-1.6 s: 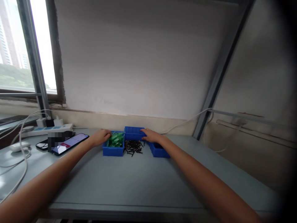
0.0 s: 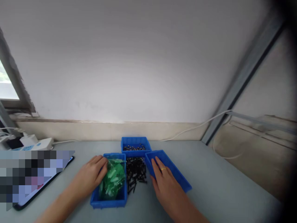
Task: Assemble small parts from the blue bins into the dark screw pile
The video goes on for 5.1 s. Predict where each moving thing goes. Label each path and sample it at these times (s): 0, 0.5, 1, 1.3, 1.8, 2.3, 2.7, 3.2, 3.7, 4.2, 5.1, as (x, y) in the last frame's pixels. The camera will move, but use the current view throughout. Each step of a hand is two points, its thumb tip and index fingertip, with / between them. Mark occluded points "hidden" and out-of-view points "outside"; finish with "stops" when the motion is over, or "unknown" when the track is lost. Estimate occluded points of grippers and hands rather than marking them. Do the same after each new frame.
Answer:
black screw: hidden hidden hidden hidden hidden hidden hidden (133, 204) (133, 208) (134, 209) (133, 211)
left hand: (107, 163)/(106, 170) (112, 168)/(117, 165) outside outside/(136, 222) (131, 219)/(128, 213) (130, 220)/(127, 219) (128, 216)/(123, 217) (129, 209)/(126, 207) (127, 217)/(127, 211) (128, 219)/(128, 213) (128, 220)/(128, 218)
right hand: (150, 175)/(148, 160) (135, 199)/(126, 186) (133, 192)/(127, 190) (135, 189)/(129, 193) (138, 198)/(133, 198) (136, 192)/(132, 194) (136, 201)/(133, 202) (135, 208)/(137, 215) (141, 218)/(142, 221) (141, 217)/(143, 221) (139, 221)/(141, 222)

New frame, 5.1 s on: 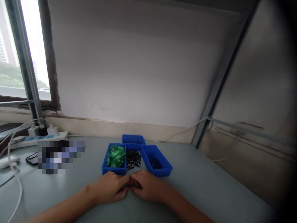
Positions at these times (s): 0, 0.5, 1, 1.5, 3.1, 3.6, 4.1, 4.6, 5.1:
smartphone with lit screen: (65, 156) (65, 156) (65, 156) (65, 156) (65, 156) (66, 158) (86, 147) stops

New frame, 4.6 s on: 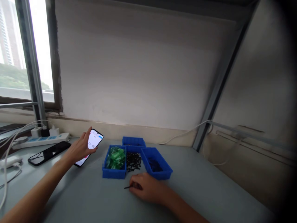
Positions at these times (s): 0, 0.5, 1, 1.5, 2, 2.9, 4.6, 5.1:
smartphone with lit screen: (89, 147) (88, 147) (87, 146) (87, 146) (87, 147) (92, 142) (67, 160) (67, 160)
left hand: (96, 145)/(90, 127) (95, 145)/(88, 126) (94, 143)/(86, 125) (95, 143)/(87, 125) (95, 143)/(86, 125) (102, 142)/(81, 117) unknown

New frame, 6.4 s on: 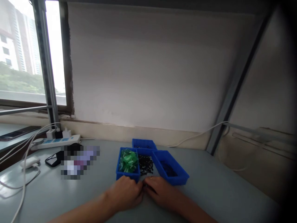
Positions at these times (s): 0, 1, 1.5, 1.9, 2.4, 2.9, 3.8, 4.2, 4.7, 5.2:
black screw: (143, 187) (144, 188) (145, 189) (145, 192) (144, 189) (143, 194) (145, 187) stops
left hand: (141, 192)/(137, 189) (136, 195)/(137, 191) (138, 196)/(138, 194) (139, 199)/(137, 197) (138, 193)/(137, 195) outside/(139, 202) (142, 191)/(142, 193) (140, 195)/(143, 195) (142, 196)/(142, 195) (139, 193)/(138, 192)
right hand: (146, 188)/(146, 193) (148, 191)/(149, 194) (150, 196)/(150, 198) (152, 209)/(154, 203) (150, 197)/(149, 196) (149, 199)/(146, 199) (147, 193)/(147, 194) (144, 195)/(146, 197) (145, 195)/(153, 202) (148, 193)/(149, 198)

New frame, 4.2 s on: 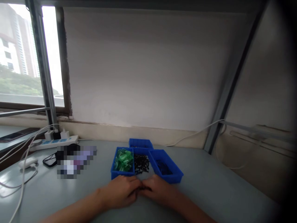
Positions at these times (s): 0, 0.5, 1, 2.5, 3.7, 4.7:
right hand: (138, 193)/(141, 195) (139, 193)/(146, 200) (142, 192)/(143, 196) (141, 193)/(144, 198) (140, 192)/(140, 197) (144, 194)/(143, 194)

